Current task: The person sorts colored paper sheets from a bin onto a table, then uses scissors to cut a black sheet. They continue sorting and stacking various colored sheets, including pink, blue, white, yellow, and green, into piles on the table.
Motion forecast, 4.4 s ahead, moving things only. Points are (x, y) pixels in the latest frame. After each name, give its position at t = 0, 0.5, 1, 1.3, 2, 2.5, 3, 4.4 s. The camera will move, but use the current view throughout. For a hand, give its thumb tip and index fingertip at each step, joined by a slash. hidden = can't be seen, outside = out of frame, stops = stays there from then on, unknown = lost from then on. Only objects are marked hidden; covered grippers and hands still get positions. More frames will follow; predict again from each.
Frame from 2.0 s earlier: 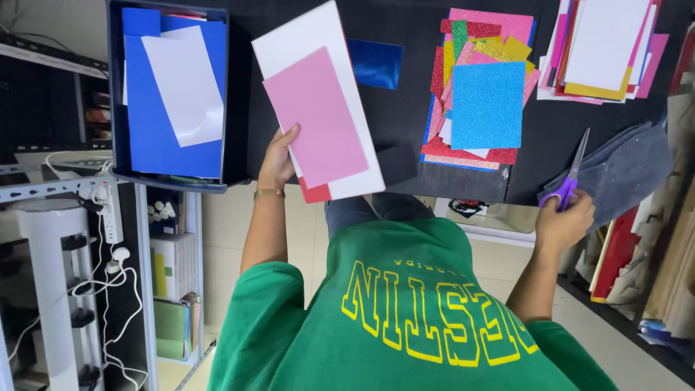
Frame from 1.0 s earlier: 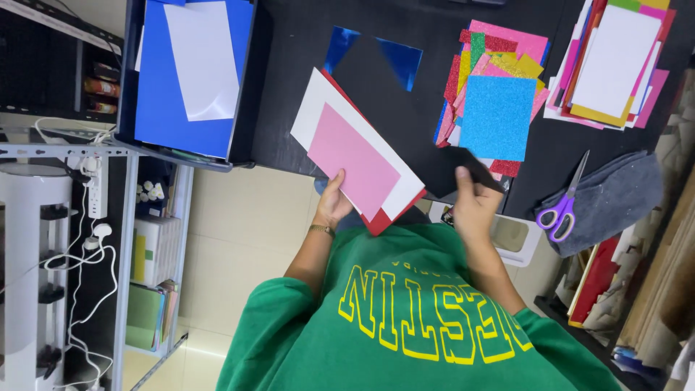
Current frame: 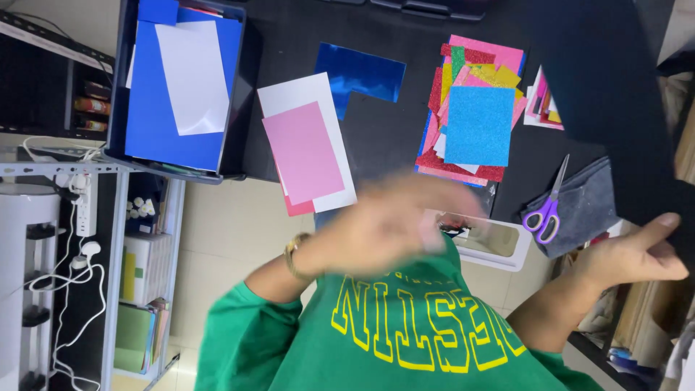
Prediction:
purple-handled scissors: (549, 204) (549, 204) (549, 204) (547, 203) (565, 194) (485, 227) (476, 220) (470, 214)
black paper sheet: (614, 98) (608, 132) (516, 184) (463, 173) (422, 172) (402, 189) (393, 199) (386, 207)
left hand: (444, 232)/(475, 221) (583, 259)/(612, 244) (493, 184)/(555, 157) (456, 175)/(476, 143) (417, 140)/(450, 82) (424, 152)/(472, 101) (422, 158)/(479, 116) (418, 159)/(474, 116)
right hand: (673, 223)/(683, 238) (661, 231)/(690, 232) (595, 203)/(669, 191) (548, 225)/(551, 225) (538, 215)/(550, 202) (484, 252)/(464, 235) (477, 252)/(468, 239) (466, 245)/(470, 248)

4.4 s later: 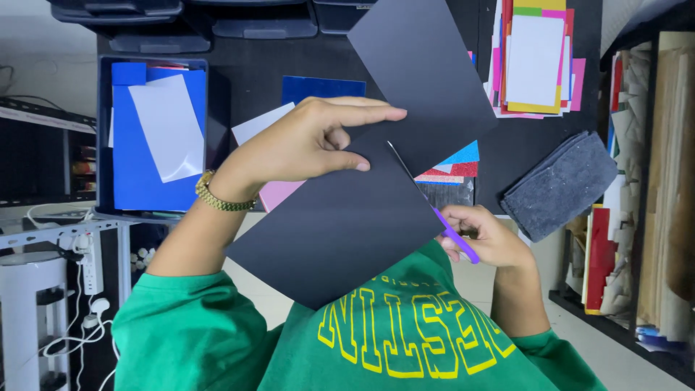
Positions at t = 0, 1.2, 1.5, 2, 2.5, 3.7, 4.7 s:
purple-handled scissors: (437, 212) (425, 206) (423, 206) (424, 208) (455, 214) (540, 207) (540, 207)
black paper sheet: (342, 217) (334, 224) (333, 223) (334, 225) (330, 213) (253, 172) (282, 187)
narrower black paper piece: hidden hidden hidden hidden (380, 77) (141, 109) hidden
left hand: (367, 167)/(404, 120) (366, 178)/(398, 131) (365, 179)/(400, 133) (367, 179)/(403, 109) (350, 167)/(366, 88) (196, 156)/(126, 121) (269, 210)/(266, 186)
right hand: (439, 242)/(445, 244) (431, 238)/(431, 237) (430, 238)/(431, 238) (431, 238)/(433, 241) (457, 237)/(450, 231) (298, 174)/(299, 158) (319, 181)/(325, 180)

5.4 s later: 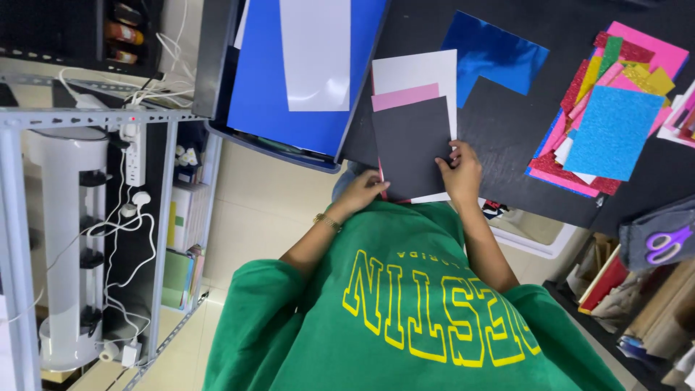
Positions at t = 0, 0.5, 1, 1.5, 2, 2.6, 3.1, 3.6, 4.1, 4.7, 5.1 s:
stack of pink, white and red sheets: (413, 87) (439, 84) (460, 82) (460, 82) (460, 82) (460, 82) (460, 82) (471, 87) (491, 85) (502, 101) (486, 96)
black paper sheet: (414, 149) (426, 148) (442, 148) (442, 148) (442, 148) (442, 148) (442, 148) (450, 149) (466, 159) (478, 168) (465, 166)
large blue sheet: (264, 78) (264, 78) (264, 78) (270, 62) (250, 17) (533, 64) (587, 174) (558, 166) (542, 157) (545, 151) (530, 140)
left hand: (392, 184)/(385, 177) (398, 170)/(384, 144) (331, 91)/(286, 47) (255, 91)/(233, 69) (190, 88)/(176, 44) (371, 142)/(365, 89) (410, 171)/(386, 158) (428, 164)/(421, 150) (433, 175)/(434, 149) (453, 182)/(437, 161) (443, 171)/(432, 155)
right hand: (438, 161)/(450, 144) (444, 159)/(484, 135) (460, 160)/(479, 152) (476, 153)/(502, 144) (478, 131)/(505, 118) (522, 130)/(567, 106) (604, 205)/(627, 188) (578, 189)/(594, 173) (556, 174)/(574, 153) (529, 166)/(549, 141) (518, 153)/(530, 140)

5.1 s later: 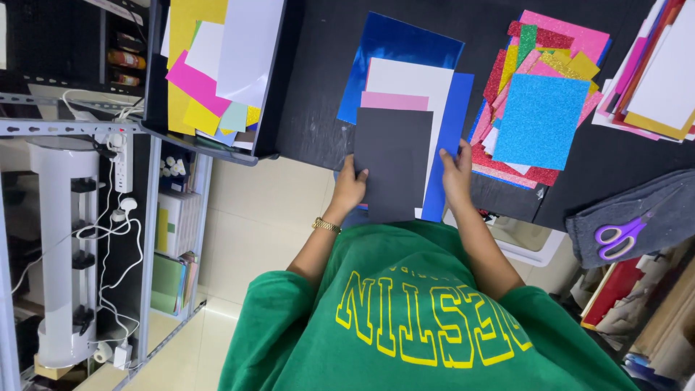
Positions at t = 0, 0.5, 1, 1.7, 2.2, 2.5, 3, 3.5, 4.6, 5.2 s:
stack of pink, white and red sheets: (403, 95) (396, 101) (410, 90) (416, 78) stops
black paper sheet: (391, 163) (393, 166) (393, 150) (382, 140) stops
glossy white sheet: (249, 49) (249, 49) (249, 49) (252, 39) (222, 22) (213, 43) (337, 92) (543, 147) (511, 140) (498, 141)
metallic blue sheet: (404, 47) (404, 47) (404, 47) (404, 47) (404, 47) (404, 47) (404, 47) (404, 47) (390, 29) (343, 3)
left hand: (367, 168)/(359, 153) (377, 184)/(365, 168) (374, 170)/(358, 147) (233, 73)/(187, 46) (194, 52)/(190, 44) (179, 79)/(176, 61) (305, 136)/(293, 101) (368, 155)/(370, 129) (387, 58)/(400, 28) (353, 39)/(333, 8)
right hand: (443, 149)/(453, 135) (436, 164)/(456, 142) (434, 161)/(461, 142) (429, 158)/(456, 140) (383, 138)/(408, 122) (320, 107)/(323, 89) (334, 128)/(341, 114) (511, 173)/(530, 165) (494, 173)/(507, 162) (481, 175)/(496, 163)

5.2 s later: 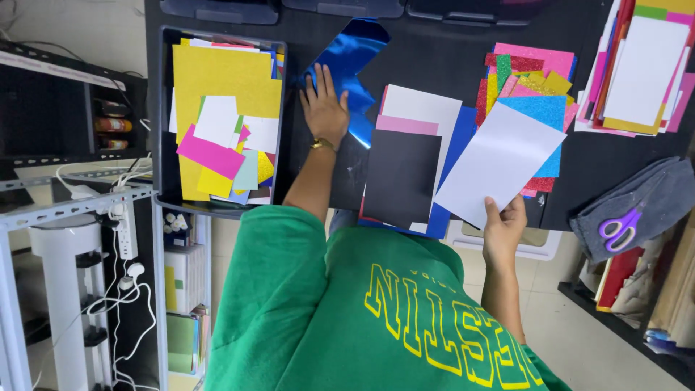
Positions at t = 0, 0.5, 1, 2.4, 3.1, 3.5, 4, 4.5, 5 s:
glossy white sheet: (500, 165) (455, 149) (332, 88) (317, 84) stops
metallic blue sheet: (347, 74) (325, 94) (353, 108) stops
yellow L-shaped glitter sheet: (223, 75) (223, 75) (223, 75) (226, 63) (330, 117) (502, 111) (519, 79) (527, 68) (514, 70)
left hand: (347, 89)/(325, 65) (341, 124)/(306, 110) (324, 136)/(305, 113) (178, 94)/(162, 78) (244, 138)/(248, 112) (466, 126)/(472, 108) (500, 118)/(488, 92) (500, 134)/(498, 96) (501, 143)/(492, 100)
right hand: (490, 198)/(501, 185) (452, 180)/(478, 160) (344, 109)/(351, 75) (358, 162)/(363, 151) (386, 171)/(384, 147) (565, 163)/(585, 153) (581, 100)/(592, 92) (570, 101)/(590, 83) (590, 129)/(612, 118)

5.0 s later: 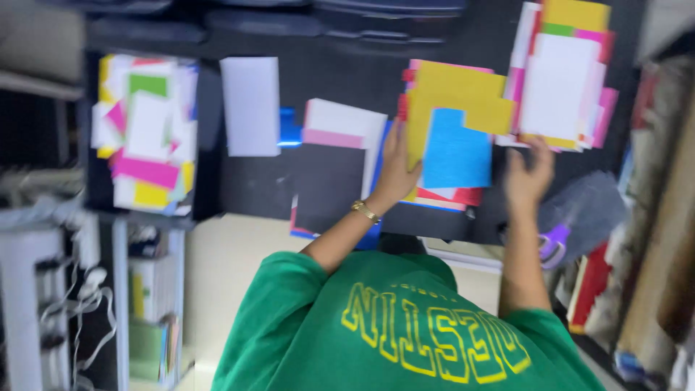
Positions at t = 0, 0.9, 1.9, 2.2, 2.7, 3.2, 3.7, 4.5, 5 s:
bunch of white and green paper pieces: (147, 118) (144, 114) (158, 110) (98, 102) (205, 239) (227, 264) (97, 185) (63, 175) (43, 165)
small white paper rectangle: hidden hidden hidden hidden (79, 137) (79, 137) (85, 130) (67, 130) outside
left hand: (420, 164)/(406, 122) (153, 150)/(120, 146) (149, 122)/(124, 111) (72, 120)/(72, 105) (198, 239)/(217, 214) (229, 245)/(242, 226) (71, 197)/(64, 173) (36, 187)/(30, 169) (33, 174)/(31, 160)
right hand: (512, 150)/(529, 140) (435, 196)/(439, 189) (348, 191)/(350, 182) (273, 166)/(275, 156) (175, 193)/(176, 161) (186, 249)/(194, 238) (147, 144)/(155, 118) (135, 127)/(128, 90) (70, 163)/(71, 145)

